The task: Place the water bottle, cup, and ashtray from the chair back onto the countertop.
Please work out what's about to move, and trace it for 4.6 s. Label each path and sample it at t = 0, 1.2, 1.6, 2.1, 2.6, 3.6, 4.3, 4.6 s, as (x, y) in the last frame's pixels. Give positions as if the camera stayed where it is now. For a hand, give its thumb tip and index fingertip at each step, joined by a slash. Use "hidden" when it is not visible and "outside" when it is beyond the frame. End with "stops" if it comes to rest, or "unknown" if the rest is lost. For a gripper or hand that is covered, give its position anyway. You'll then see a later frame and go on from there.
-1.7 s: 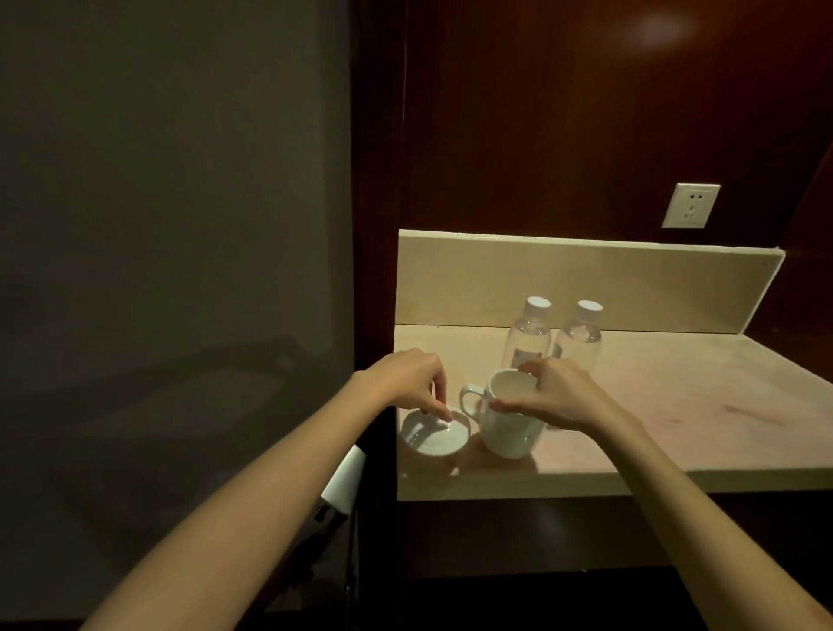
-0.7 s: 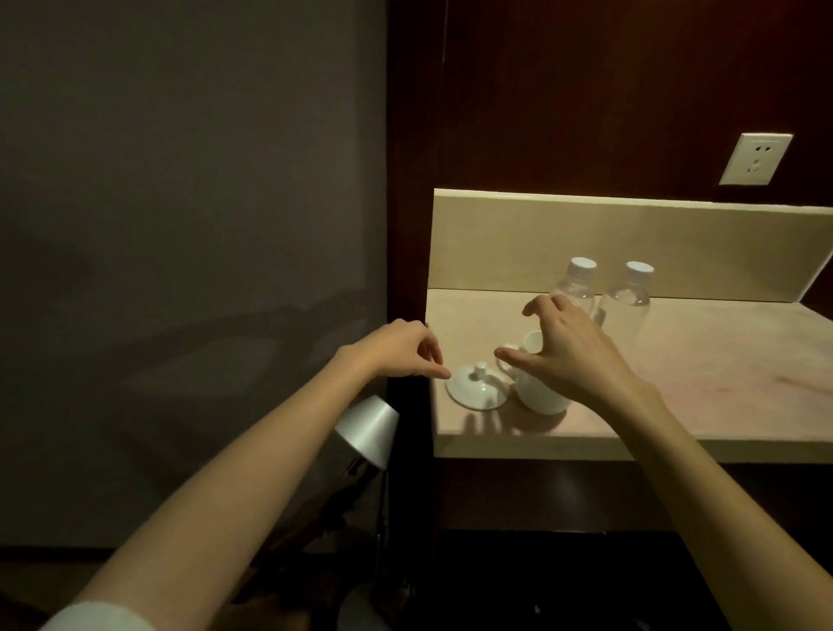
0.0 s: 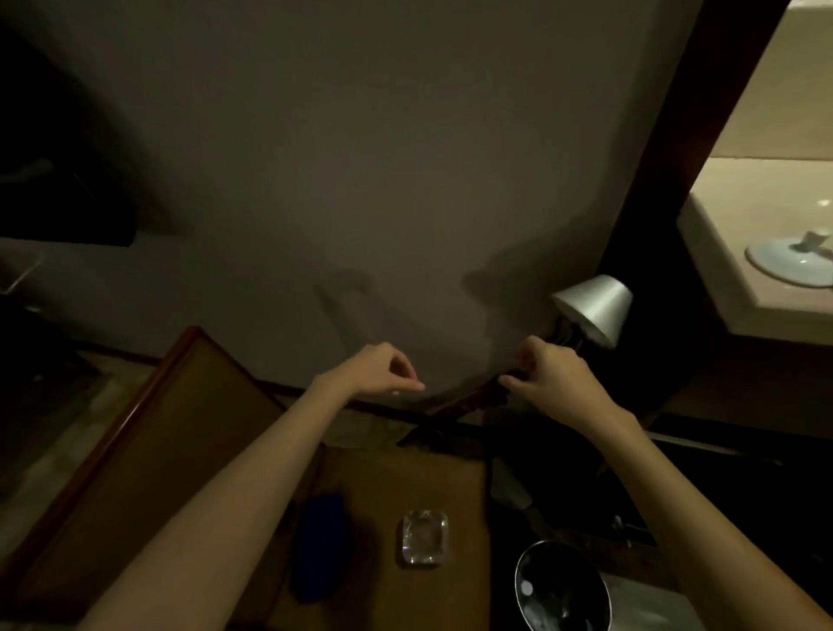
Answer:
square glass ashtray: (423, 536) (424, 536) (427, 527) (445, 460) (541, 369) outside outside outside
left hand: (426, 386)/(416, 384) (413, 535)/(405, 537) (415, 527)/(408, 523) (433, 456)/(420, 453) (518, 359)/(493, 352) outside outside outside
right hand: (496, 375)/(515, 357) (436, 538)/(444, 543) (442, 525)/(448, 529) (464, 458)/(477, 468) (570, 368)/(588, 393) outside outside outside

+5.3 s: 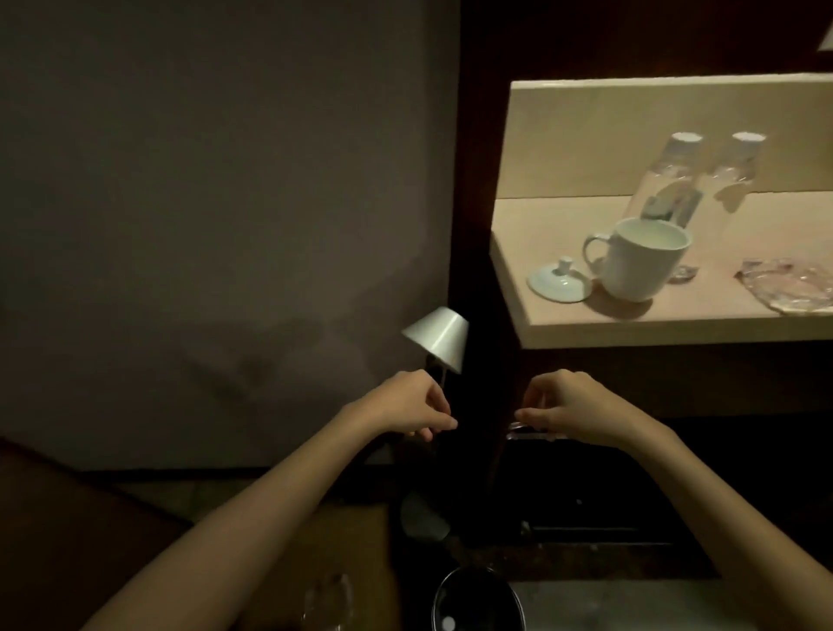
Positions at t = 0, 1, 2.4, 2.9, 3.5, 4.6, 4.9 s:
square glass ashtray: (328, 604) (328, 604) (303, 463) (371, 351) (742, 307) outside (802, 261)
left hand: (448, 425)/(443, 419) (300, 601)/(295, 602) (280, 456)/(275, 462) (331, 340)/(319, 352) (716, 291)/(701, 306) (824, 236)/(801, 243) (793, 242)/(763, 244)
right hand: (506, 418)/(518, 420) (337, 589)/(346, 593) (319, 449)/(333, 460) (391, 342)/(406, 364) (810, 292)/(812, 312) outside outside

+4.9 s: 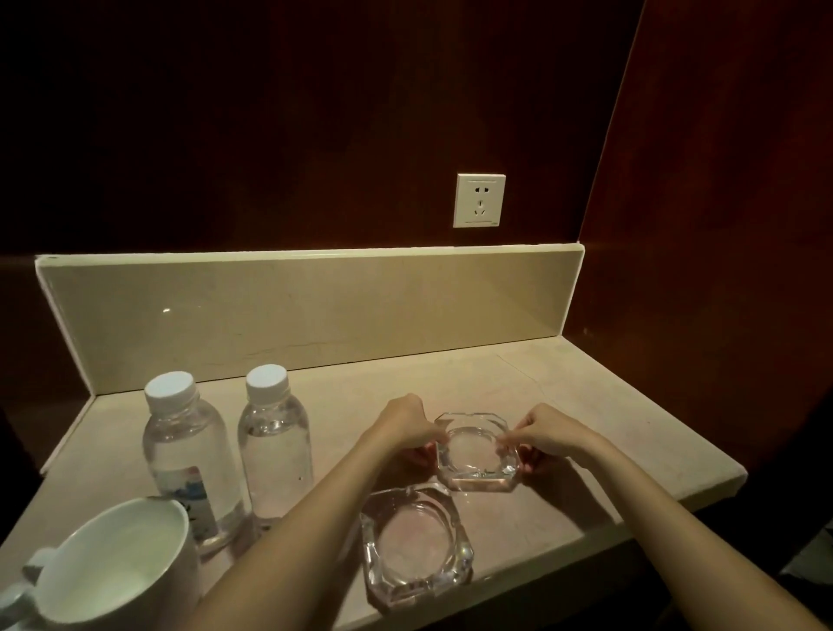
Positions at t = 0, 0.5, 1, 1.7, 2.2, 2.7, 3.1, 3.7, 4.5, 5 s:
clear water bottle with white cap: (195, 466) (195, 466) (195, 466) (191, 470) (290, 368) (512, 319) (539, 308) (548, 307) stops
clear water bottle with white cap: (276, 449) (276, 449) (276, 449) (277, 458) (385, 342) (565, 304) (569, 313) stops
left hand: (447, 441)/(427, 440) (455, 420)/(424, 422) (349, 361)/(330, 345) (206, 472)/(205, 418) (314, 359)/(299, 319) (535, 308)/(514, 285) (566, 302)/(538, 283) (570, 299)/(536, 273) (559, 302)/(535, 279) (559, 300)/(534, 279)
right hand: (496, 439)/(503, 452) (491, 419)/(516, 425) (352, 402)/(367, 406) (256, 495)/(264, 420) (380, 364)/(379, 313) (555, 312)/(569, 285) (568, 314)/(581, 294) (565, 297)/(581, 274) (570, 266)/(580, 253) (572, 271)/(576, 256)

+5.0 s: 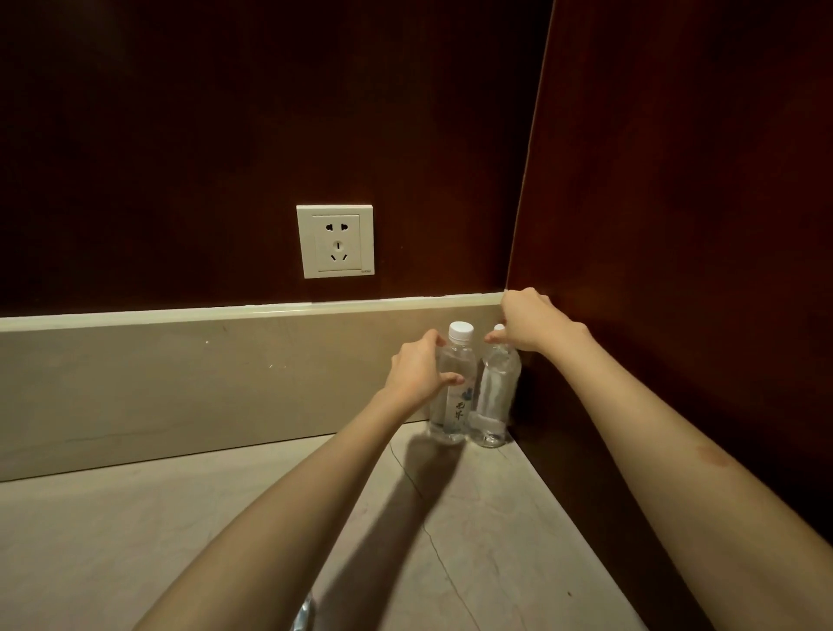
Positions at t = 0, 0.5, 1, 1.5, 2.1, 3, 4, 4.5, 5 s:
white ceramic mug: outside outside outside outside outside outside (393, 498) (430, 516) (439, 514)
white ceramic mug lid: hidden hidden hidden hidden hidden outside (259, 470) (409, 471) (445, 478)
left hand: (467, 377)/(441, 342) (467, 378)/(441, 344) (467, 377)/(442, 343) (412, 391)/(401, 372) outside outside (278, 439)/(290, 420) (422, 449)/(431, 425) (460, 460)/(461, 439)
right hand: (487, 337)/(499, 312) (487, 335)/(504, 318) (495, 330)/(501, 312) (454, 335)/(463, 311) (16, 563)/(65, 499) outside (360, 538)/(393, 425) (414, 539)/(432, 414) (447, 529)/(470, 446)

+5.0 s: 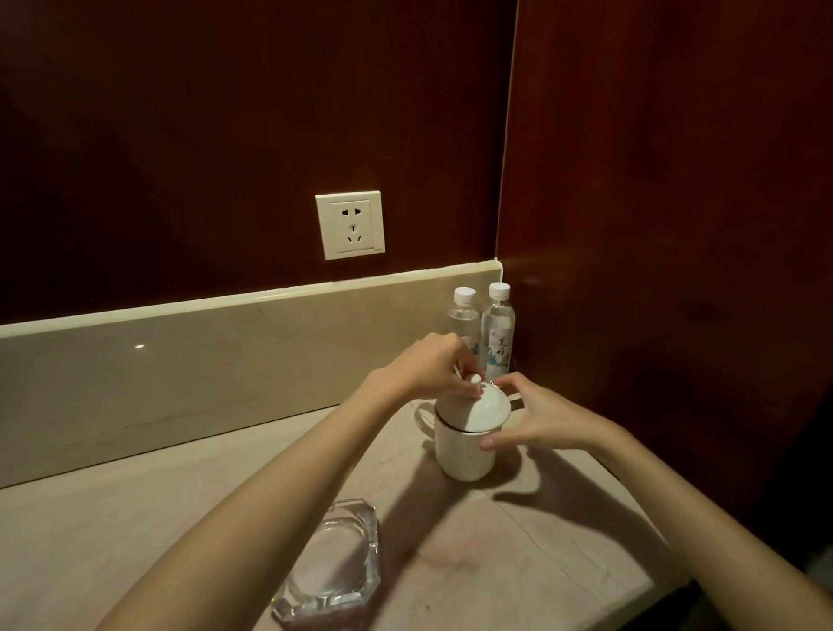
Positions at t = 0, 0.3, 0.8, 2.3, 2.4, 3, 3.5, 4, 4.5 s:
white ceramic mug: (467, 440) (468, 442) (452, 422) (429, 376) stops
white ceramic mug lid: (472, 405) (469, 408) (452, 389) (426, 350) stops
square glass ashtray: (332, 562) (332, 562) (332, 562) (332, 562) (332, 562) (333, 558) (226, 556) outside outside
left hand: (481, 392)/(478, 378) (476, 393)/(475, 374) (406, 406)/(413, 400) (323, 422)/(322, 413) (306, 438)/(304, 428) (303, 555)/(275, 557) (185, 545)/(154, 570) outside outside
right hand: (478, 445)/(485, 384) (467, 462)/(471, 400) (460, 435)/(457, 392) (423, 412)/(430, 398) (404, 422)/(411, 404) (355, 542)/(385, 551) (249, 538)/(273, 554) outside/(2, 626) outside

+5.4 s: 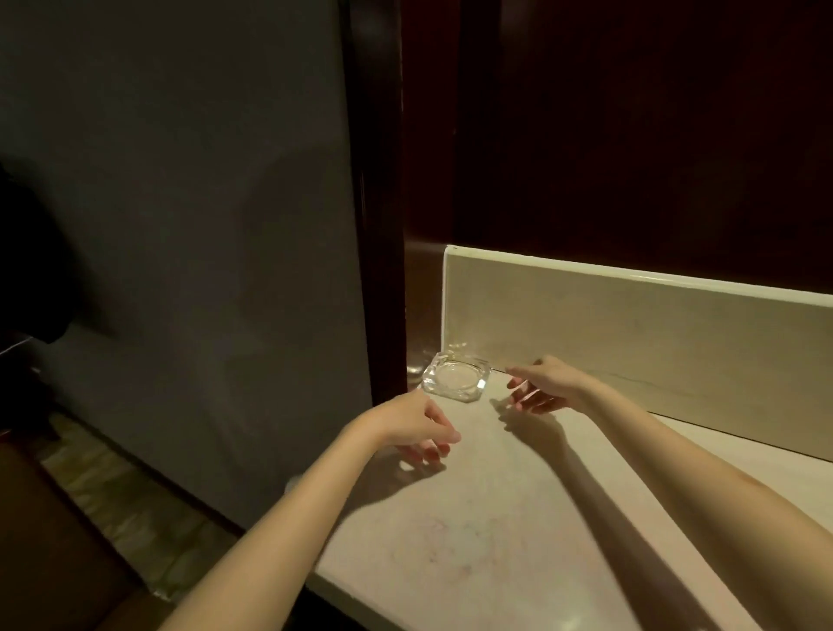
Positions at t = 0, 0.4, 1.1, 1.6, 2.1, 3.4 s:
square glass ashtray: outside outside outside (637, 538) (536, 439) (520, 390)
left hand: (457, 436)/(454, 439) (590, 546)/(568, 548) outside (605, 510)/(582, 530) (512, 419)/(495, 433) (494, 410)/(483, 414)
right hand: (506, 370)/(511, 390) (646, 446)/(656, 483) outside (680, 540)/(705, 577) (566, 437)/(571, 458) (567, 394)/(578, 409)

